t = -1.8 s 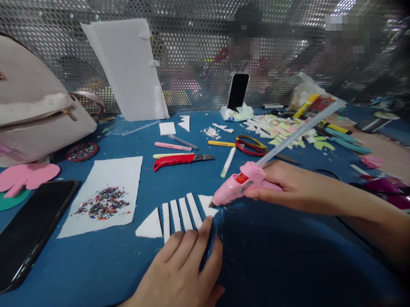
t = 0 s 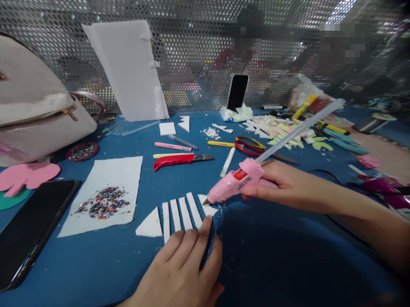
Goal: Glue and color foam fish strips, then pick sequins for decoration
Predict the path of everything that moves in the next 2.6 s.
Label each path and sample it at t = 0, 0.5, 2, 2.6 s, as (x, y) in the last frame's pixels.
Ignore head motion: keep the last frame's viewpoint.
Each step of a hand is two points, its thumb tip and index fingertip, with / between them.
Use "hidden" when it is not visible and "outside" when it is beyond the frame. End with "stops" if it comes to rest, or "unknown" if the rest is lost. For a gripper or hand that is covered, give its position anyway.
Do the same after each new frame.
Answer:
pink hot glue gun: (242, 177) (244, 167) (240, 182) (245, 180)
right hand: (245, 190)/(248, 196) (243, 181)/(250, 190) (241, 197)/(223, 192) (252, 197)/(228, 188)

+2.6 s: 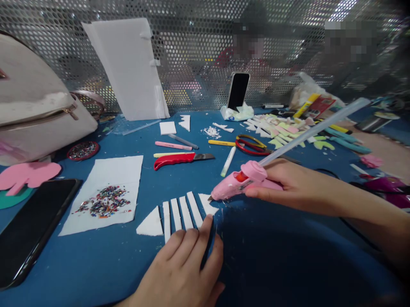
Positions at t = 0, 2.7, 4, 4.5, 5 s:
pink hot glue gun: (247, 179) hidden (287, 156) (285, 159) (283, 159)

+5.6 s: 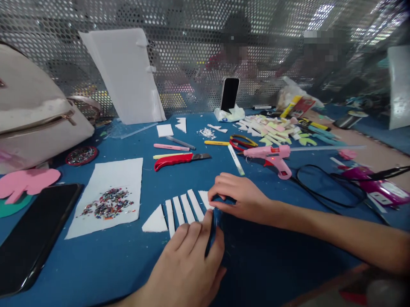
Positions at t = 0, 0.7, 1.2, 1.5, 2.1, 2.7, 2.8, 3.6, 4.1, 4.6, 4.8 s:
left hand: (223, 259)/(221, 229) (224, 254)/(221, 229) (223, 254)/(221, 228) (223, 253)/(221, 228) (223, 254)/(221, 229) (212, 240)/(208, 212) (209, 237)/(205, 209) (211, 230)/(205, 206) stops

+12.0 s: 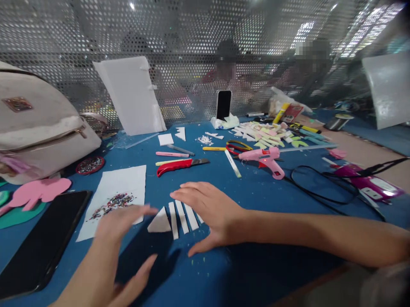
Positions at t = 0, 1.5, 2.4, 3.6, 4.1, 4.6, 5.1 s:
left hand: (152, 240)/(150, 202) (169, 232)/(160, 185) (168, 225)/(160, 185) unknown
right hand: (189, 255)/(171, 196) (182, 239)/(173, 193) (182, 239)/(174, 194) unknown

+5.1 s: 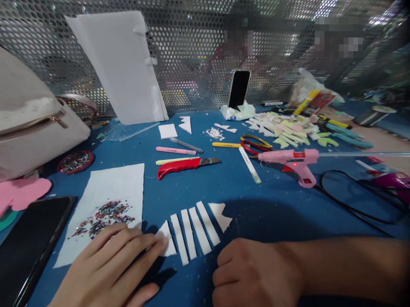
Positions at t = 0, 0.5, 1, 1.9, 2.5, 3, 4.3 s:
left hand: (152, 276)/(166, 248) (158, 274)/(170, 247) (157, 276)/(170, 249) (162, 278)/(171, 249) (154, 275)/(167, 250) (157, 280)/(168, 252) (158, 274)/(170, 248)

